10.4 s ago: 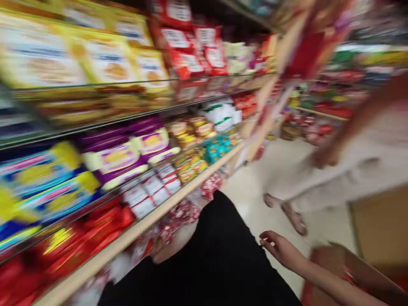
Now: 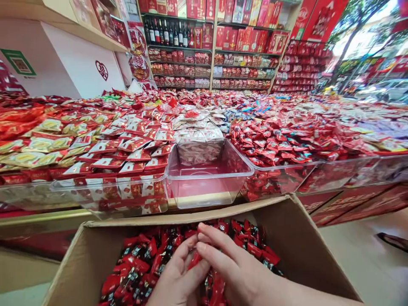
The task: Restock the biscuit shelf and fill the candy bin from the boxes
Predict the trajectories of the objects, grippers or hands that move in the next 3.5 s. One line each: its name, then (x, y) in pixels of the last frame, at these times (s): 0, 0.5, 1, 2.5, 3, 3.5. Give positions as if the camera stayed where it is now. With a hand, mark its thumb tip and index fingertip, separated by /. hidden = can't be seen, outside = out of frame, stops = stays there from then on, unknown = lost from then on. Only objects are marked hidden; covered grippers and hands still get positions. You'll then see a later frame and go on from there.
red and black wrapped candy: hidden (211, 253) (206, 250) (187, 169) (183, 170) hidden
left hand: (212, 258)/(204, 232) (202, 251)/(204, 261) (203, 250)/(209, 250) unknown
right hand: (220, 269)/(198, 239) (211, 262)/(210, 244) (220, 251)/(218, 254) (191, 172)/(187, 172) (185, 183)/(182, 170) (184, 164)/(185, 161)

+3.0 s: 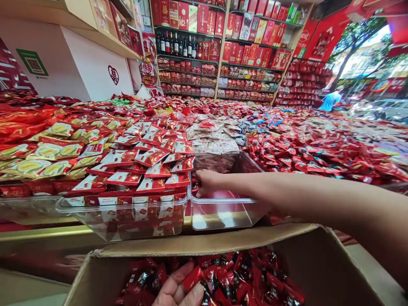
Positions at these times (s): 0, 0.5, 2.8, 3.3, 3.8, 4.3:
red and black wrapped candy: hidden (198, 286) (203, 186) (199, 187) hidden hidden
right hand: (198, 199)/(194, 183) (203, 179)/(202, 175) (212, 188)/(206, 183) (206, 195)/(199, 182) (209, 189)/(205, 181) outside/(214, 286)

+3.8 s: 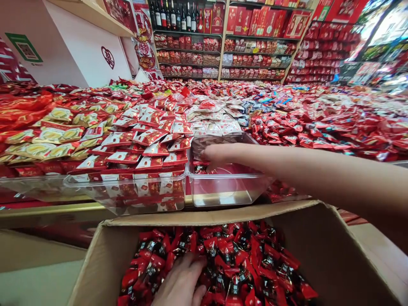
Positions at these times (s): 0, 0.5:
left hand: (197, 288)/(205, 262) (208, 267)/(212, 270)
right hand: (209, 170)/(205, 162) (226, 298)/(212, 252)

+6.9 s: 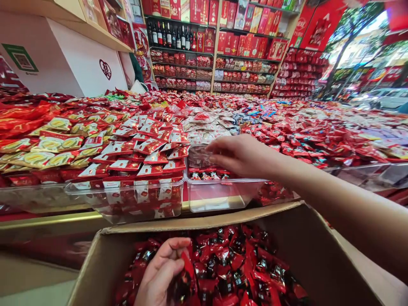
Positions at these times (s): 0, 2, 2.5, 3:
red and black wrapped candy: (186, 270) (196, 191) stops
right hand: (211, 163)/(205, 159) (202, 197)/(203, 194) (209, 290)/(215, 287) outside

